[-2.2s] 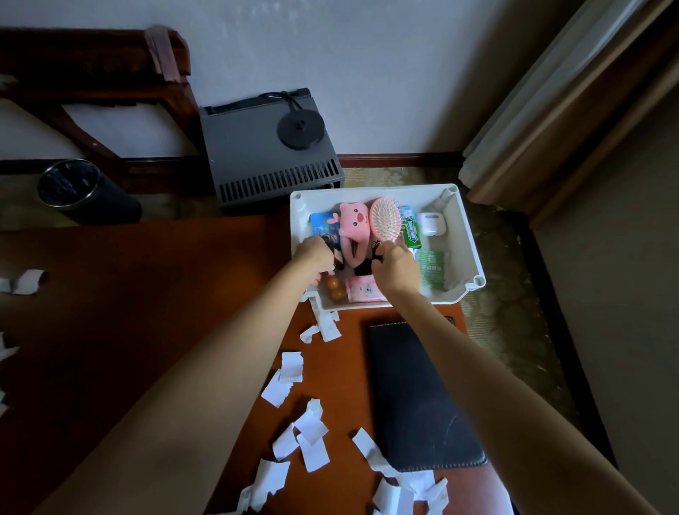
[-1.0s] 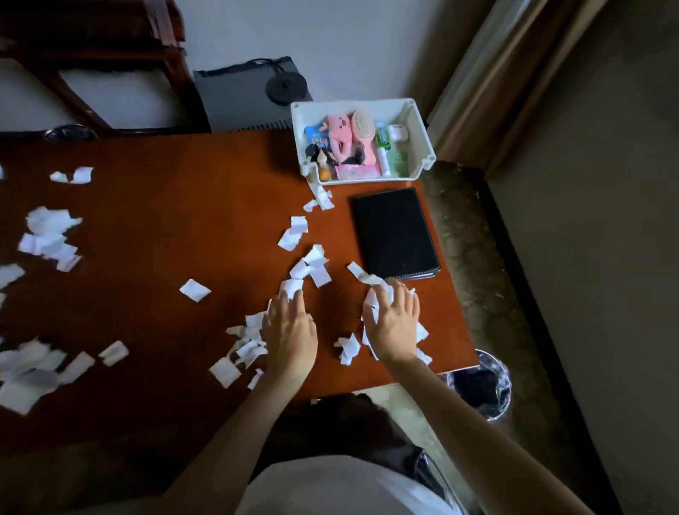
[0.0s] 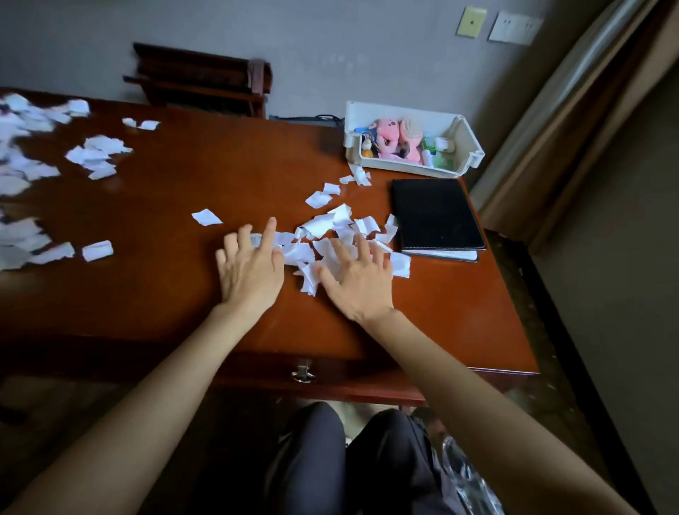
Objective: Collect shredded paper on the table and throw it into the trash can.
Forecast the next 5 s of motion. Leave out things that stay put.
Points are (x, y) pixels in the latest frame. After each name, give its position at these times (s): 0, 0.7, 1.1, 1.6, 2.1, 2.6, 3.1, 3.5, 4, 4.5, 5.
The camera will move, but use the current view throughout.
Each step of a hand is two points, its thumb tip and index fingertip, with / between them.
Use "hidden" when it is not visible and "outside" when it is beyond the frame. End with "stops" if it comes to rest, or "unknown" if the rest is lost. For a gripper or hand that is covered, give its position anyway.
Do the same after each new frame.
handful of white paper scraps: (306, 260) (315, 244) (332, 220) (405, 211) (592, 341) (568, 450) (517, 479) (508, 479) (496, 479) stops
left hand: (274, 246)/(266, 215) (278, 244)/(275, 238) (288, 206)/(283, 210) (374, 198)/(367, 194) (603, 341)/(597, 351) (583, 432)/(574, 437) (538, 453)/(529, 456) (522, 460)/(525, 456) (531, 448)/(537, 442) (609, 345)/(613, 335) (362, 281)/(364, 245)
right hand: (319, 259)/(331, 241) (344, 257)/(343, 237) (363, 219)/(363, 227) (435, 208)/(433, 215) (634, 364)/(634, 371) (605, 467)/(610, 480) (550, 488)/(545, 484) (531, 492)/(535, 480) (556, 492)/(552, 482) (648, 382)/(641, 368) (403, 303)/(411, 276)

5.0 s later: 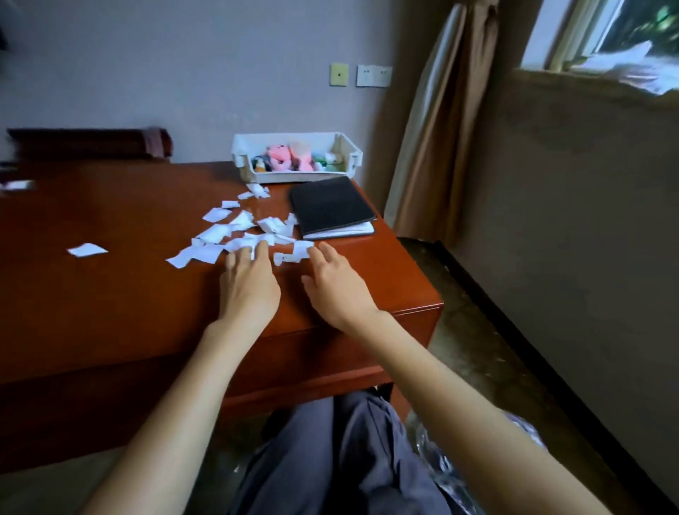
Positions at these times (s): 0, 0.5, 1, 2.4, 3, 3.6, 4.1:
handful of white paper scraps: (249, 240) (229, 237) (222, 241) (265, 231) (305, 246) (490, 249) (556, 370)
left hand: (259, 263)/(257, 231) (206, 251)/(203, 242) (201, 249)/(193, 237) (236, 216)/(233, 219) (280, 251)/(274, 256) (472, 233)/(467, 231) (538, 364)/(532, 369)
right hand: (305, 274)/(310, 251) (237, 241)/(249, 215) (243, 243)/(245, 238) (278, 243)/(288, 233) (331, 233)/(335, 255) (502, 255)/(518, 279) (560, 374)/(569, 390)

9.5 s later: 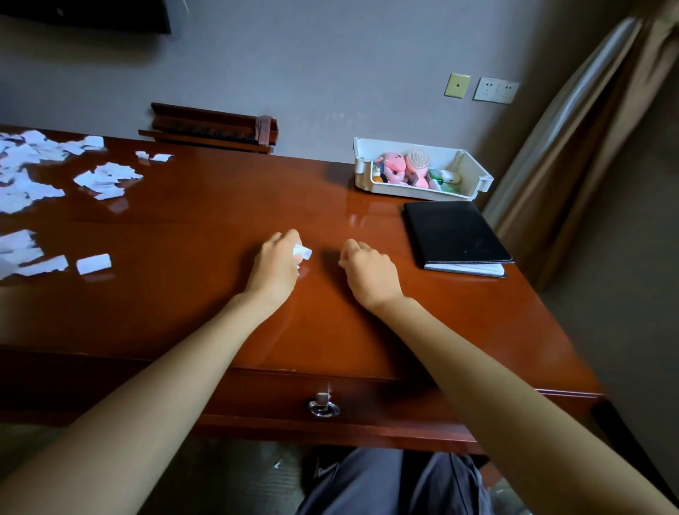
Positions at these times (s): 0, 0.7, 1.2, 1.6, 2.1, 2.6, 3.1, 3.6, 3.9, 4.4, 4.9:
small bunch of white paper scraps: (303, 253) (520, 285) (678, 462) outside outside outside outside hidden hidden hidden hidden
large pile of white paper scraps: (27, 189) (27, 189) (27, 189) (27, 189) (27, 189) (27, 189) (27, 189) (27, 189) (27, 189) outside outside
left hand: (294, 252)/(294, 242) (529, 280)/(527, 278) outside outside outside (570, 511)/(587, 495) (658, 386)/(647, 366) (322, 271)/(318, 254) (87, 283)/(62, 248) (66, 234)/(52, 218) (149, 228)/(162, 204)
right hand: (342, 254)/(347, 255) (569, 288)/(566, 286) outside outside outside outside outside (400, 295)/(397, 283) (152, 285)/(147, 249) (110, 232)/(112, 217) (201, 220)/(213, 199)

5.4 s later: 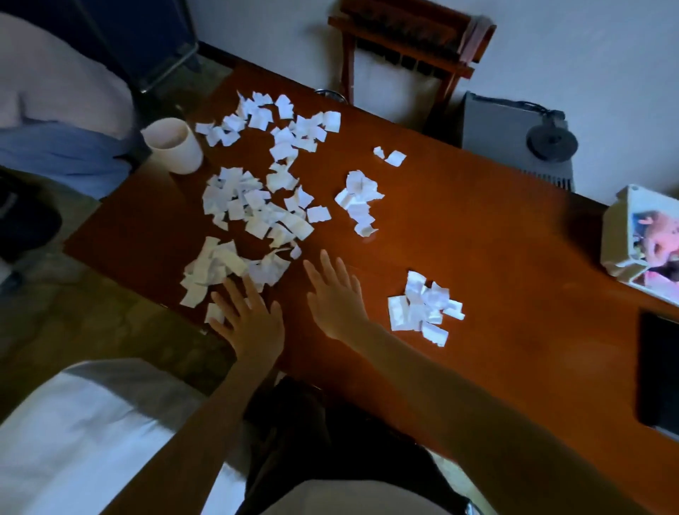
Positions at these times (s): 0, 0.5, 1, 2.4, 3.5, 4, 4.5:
large pile of white paper scraps: (260, 212) (263, 219) (355, 259) (279, 156) (272, 178) (280, 194) (283, 208)
left hand: (277, 303)/(242, 277) (265, 268)/(256, 238) (346, 279)/(346, 257) (271, 92)/(260, 81) (243, 129)/(218, 116) (262, 178)/(263, 168) (248, 201)/(248, 184)
right hand: (305, 288)/(305, 257) (276, 279)/(278, 239) (375, 292)/(383, 260) (289, 102)/(304, 87) (274, 147)/(282, 132) (284, 182)/(283, 161) (269, 203)/(280, 187)

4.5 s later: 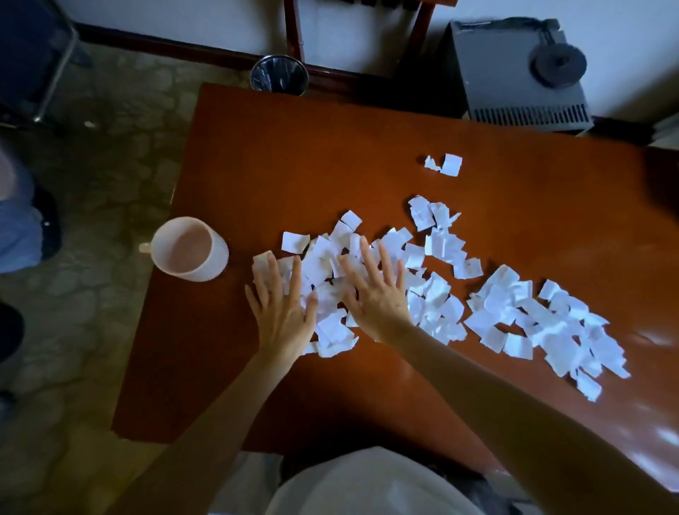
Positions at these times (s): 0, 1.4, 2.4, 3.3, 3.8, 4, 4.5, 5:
large pile of white paper scraps: (371, 292) (667, 340) (643, 319) (643, 319) (633, 317) (640, 319) (646, 318) (627, 326)
left hand: (317, 291)/(296, 260) (596, 316)/(562, 296) (374, 219)/(349, 196) (367, 251)/(345, 227) (488, 279)/(477, 256) (474, 228)/(465, 213) (484, 218)/(466, 192) (537, 298)/(518, 275)
right hand: (342, 285)/(341, 253) (608, 319)/(594, 288) (422, 176)/(427, 151) (422, 262)/(414, 232) (505, 250)/(492, 234) (516, 236)/(505, 222) (515, 246)/(499, 229) (562, 272)/(553, 246)

